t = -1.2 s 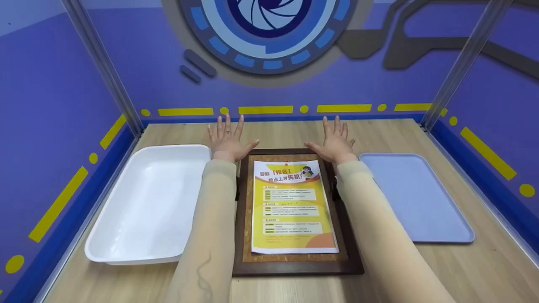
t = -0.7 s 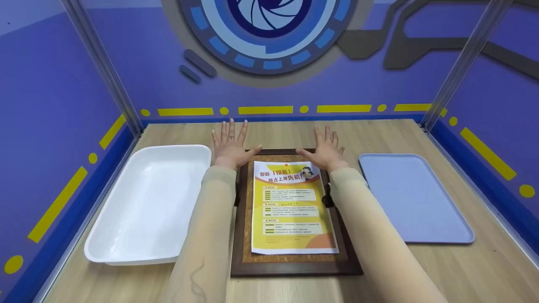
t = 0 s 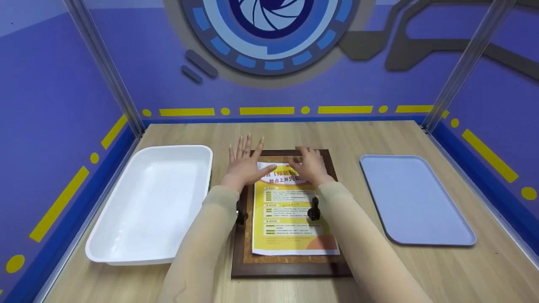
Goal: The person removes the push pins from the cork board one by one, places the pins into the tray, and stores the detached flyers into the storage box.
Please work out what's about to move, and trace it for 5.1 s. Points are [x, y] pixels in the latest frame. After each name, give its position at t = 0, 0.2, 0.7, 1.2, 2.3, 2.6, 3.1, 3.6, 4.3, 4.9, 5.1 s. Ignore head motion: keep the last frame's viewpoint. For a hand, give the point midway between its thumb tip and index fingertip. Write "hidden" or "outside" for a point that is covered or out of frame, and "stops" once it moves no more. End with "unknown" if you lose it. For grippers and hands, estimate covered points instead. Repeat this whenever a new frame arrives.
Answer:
orange push pin: [287, 165] [287, 165] [288, 165] [289, 165] [335, 162] [359, 163] [391, 180] [387, 189] stops
left hand: [273, 155] [277, 166] [280, 193] stops
right hand: [296, 158] [292, 164] [290, 170] [291, 170] [338, 166] [361, 166] [393, 183] [390, 190] [392, 174] [357, 176] [345, 181]

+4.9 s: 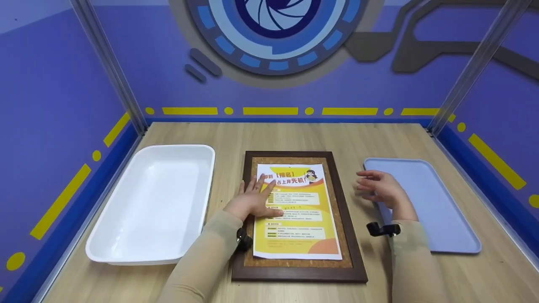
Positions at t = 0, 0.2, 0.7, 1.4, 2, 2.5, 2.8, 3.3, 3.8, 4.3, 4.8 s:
yellow printed flyer: [294, 209] [294, 209] [294, 209] [294, 208] [295, 207] [296, 198] [291, 190] [268, 176] [223, 174] [186, 186] hidden
right hand: [361, 179] [349, 185] [342, 190] stops

